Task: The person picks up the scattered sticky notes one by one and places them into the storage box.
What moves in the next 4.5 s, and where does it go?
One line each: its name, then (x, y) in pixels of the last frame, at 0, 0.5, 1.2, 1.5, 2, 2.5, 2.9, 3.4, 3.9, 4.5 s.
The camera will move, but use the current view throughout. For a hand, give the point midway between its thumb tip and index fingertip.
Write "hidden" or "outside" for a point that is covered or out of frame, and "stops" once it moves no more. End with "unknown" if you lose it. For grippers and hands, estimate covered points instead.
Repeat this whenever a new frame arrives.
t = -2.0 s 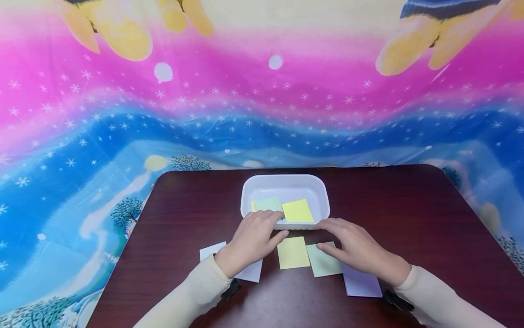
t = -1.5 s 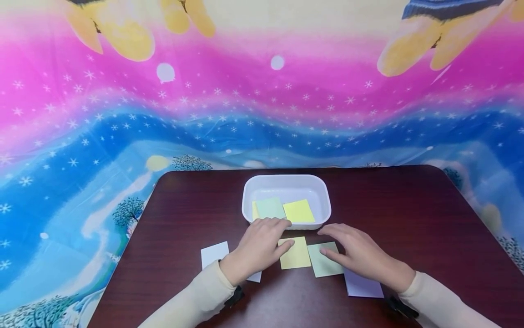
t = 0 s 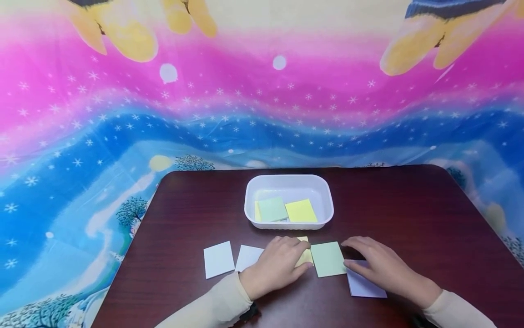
left hand: (313, 257) (317, 259) (321, 261) (321, 261) (323, 260) (323, 261) (321, 264) (321, 260) (321, 259) (326, 258)
right hand: (346, 255) (352, 260) (356, 270) (357, 275) (359, 275) (359, 274) (358, 276) (361, 266) (360, 263) (361, 261)

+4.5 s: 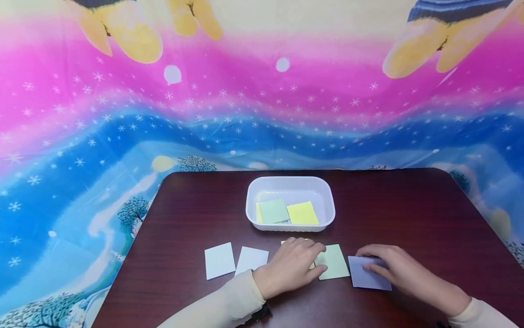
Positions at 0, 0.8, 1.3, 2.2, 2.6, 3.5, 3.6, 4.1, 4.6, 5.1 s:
purple sticky note pad: (369, 272) (369, 266) (367, 257) (359, 245) (358, 240) (350, 232) (349, 231) (342, 227) (334, 222) (328, 218)
left hand: (328, 260) (330, 255) (328, 248) (321, 237) (317, 233) (309, 227) (308, 227) (303, 224) (300, 219) (297, 217)
right hand: (363, 263) (363, 257) (361, 249) (356, 237) (355, 232) (348, 224) (347, 224) (341, 219) (334, 215) (328, 211)

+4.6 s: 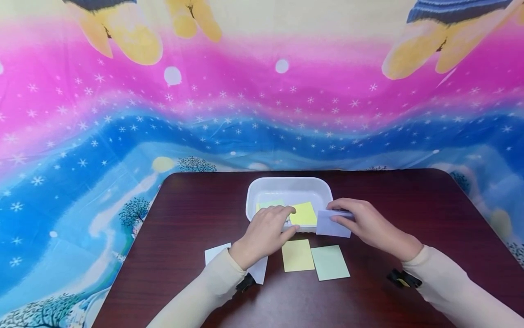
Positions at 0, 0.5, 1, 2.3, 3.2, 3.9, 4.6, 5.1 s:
purple sticky note pad: (334, 223) (328, 219) (323, 213) (310, 214) stops
left hand: (299, 220) (297, 217) (293, 215) (292, 212) (289, 211) stops
right hand: (333, 216) (327, 211) (324, 206) (308, 207) (305, 208) stops

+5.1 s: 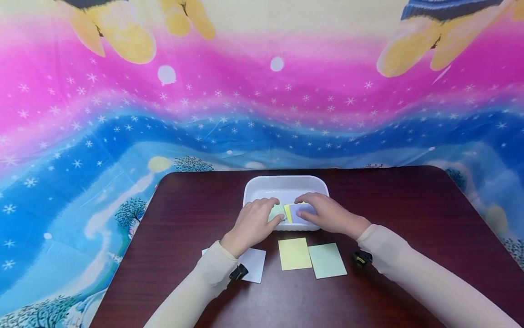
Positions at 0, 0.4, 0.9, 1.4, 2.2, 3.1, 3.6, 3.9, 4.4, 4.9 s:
left hand: (284, 210) (283, 212) (281, 215) (280, 220) (280, 228) (280, 235) (273, 242) (270, 244) (266, 245) (260, 247)
right hand: (298, 209) (298, 212) (297, 218) (298, 224) (297, 237) (295, 249) (293, 252) (290, 253) (287, 257) (283, 259)

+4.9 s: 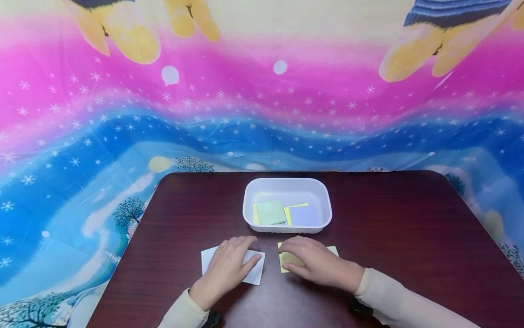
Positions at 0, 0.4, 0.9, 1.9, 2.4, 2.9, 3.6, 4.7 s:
pale blue-white sticky note pad: (216, 262) (216, 262) (216, 262) (216, 262) (215, 261) (214, 258) (213, 256) (210, 245)
left hand: (260, 248) (255, 248) (247, 250) (228, 255) (223, 261) (221, 259) (216, 248) (215, 240)
right hand: (283, 260) (279, 261) (276, 261) (270, 260) (270, 261) (269, 262) (265, 260) (263, 255)

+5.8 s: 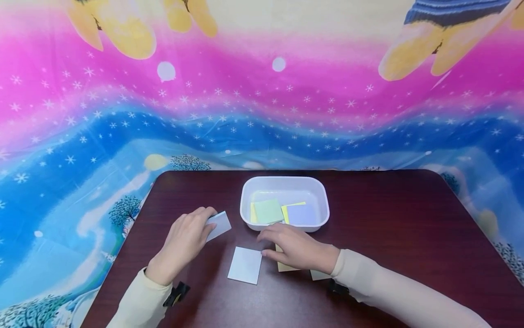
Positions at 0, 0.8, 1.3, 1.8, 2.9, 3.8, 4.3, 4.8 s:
pale blue-white sticky note pad: (215, 227) (224, 217) (232, 212) (241, 209) (258, 205) (267, 206) stops
left hand: (218, 222) (228, 212) (236, 207) (244, 204) (262, 200) (273, 199) stops
right hand: (262, 249) (269, 241) (273, 239) (278, 235) (286, 230) (290, 229) unknown

